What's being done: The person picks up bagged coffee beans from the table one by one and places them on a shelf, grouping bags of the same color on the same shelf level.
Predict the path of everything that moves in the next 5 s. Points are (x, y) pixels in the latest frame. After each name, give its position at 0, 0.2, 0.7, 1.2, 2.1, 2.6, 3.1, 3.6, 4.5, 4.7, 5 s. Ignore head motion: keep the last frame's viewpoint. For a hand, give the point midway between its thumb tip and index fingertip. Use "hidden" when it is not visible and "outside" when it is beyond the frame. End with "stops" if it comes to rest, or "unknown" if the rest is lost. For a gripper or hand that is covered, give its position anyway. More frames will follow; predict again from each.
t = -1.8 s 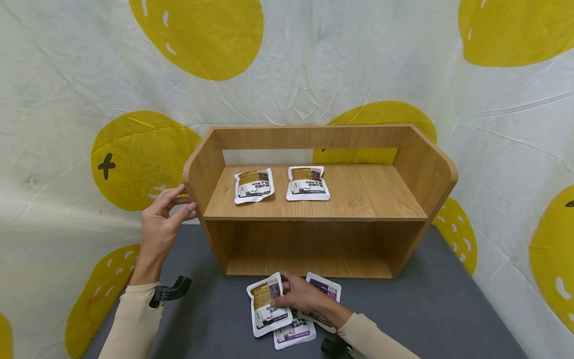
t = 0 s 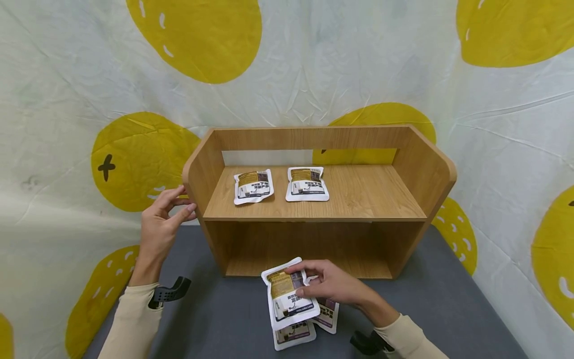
white and yellow coffee bag: (291, 293) (297, 285) (309, 272) (327, 245) (352, 200) (359, 187) (359, 182) (360, 181) (358, 183) stops
right hand: (298, 284) (305, 276) (319, 264) (338, 236) (365, 192) (371, 177) (371, 174) (372, 173) (376, 179) (377, 181) (382, 175)

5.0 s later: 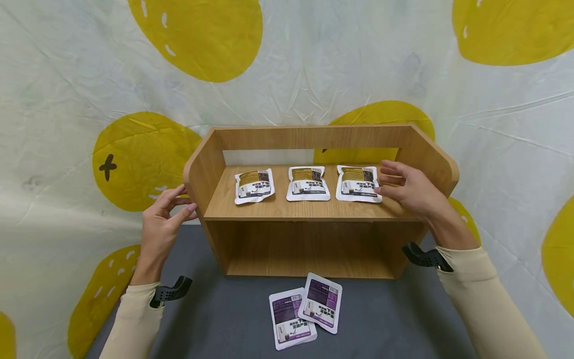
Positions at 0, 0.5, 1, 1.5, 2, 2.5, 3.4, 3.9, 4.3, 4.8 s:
right hand: (383, 174) (380, 179) (373, 193) (361, 217) (349, 240) (335, 260) (327, 283) (327, 293) (329, 298) (329, 299)

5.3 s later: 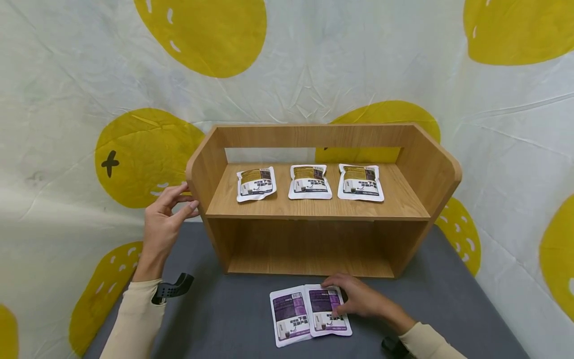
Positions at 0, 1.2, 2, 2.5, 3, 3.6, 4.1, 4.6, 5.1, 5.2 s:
white and purple coffee bag: (327, 310) (321, 300) (321, 304) (312, 301) (303, 294) (288, 291) (274, 286) (267, 285) stops
right hand: (332, 302) (331, 289) (329, 299) (321, 300) (313, 298) (301, 295) (290, 296) (284, 297) (281, 296) (280, 295)

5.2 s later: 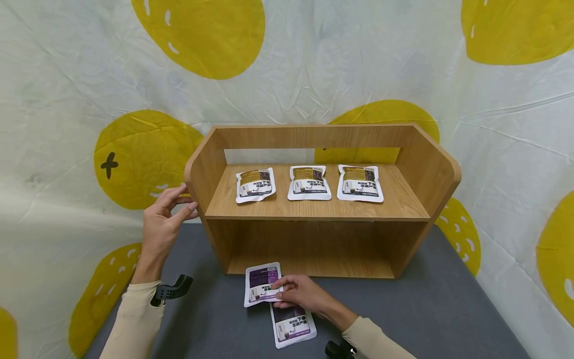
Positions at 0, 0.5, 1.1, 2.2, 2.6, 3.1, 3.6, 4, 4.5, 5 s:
white and purple coffee bag: (264, 284) (260, 277) (257, 269) (259, 252) stops
right hand: (280, 296) (276, 291) (276, 286) (275, 271) (282, 279) (296, 296) (308, 306) (308, 315) (309, 326) (316, 328)

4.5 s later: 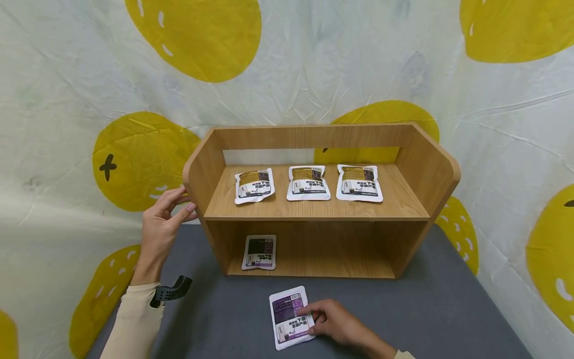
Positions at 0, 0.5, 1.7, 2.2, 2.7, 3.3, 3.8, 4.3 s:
white and purple coffee bag: (292, 318) (296, 319) (297, 301) (301, 285) (302, 275) (298, 269) (298, 258) (298, 253)
right hand: (309, 326) (316, 329) (318, 315) (319, 298) (319, 286) (317, 281) (317, 274) (317, 270)

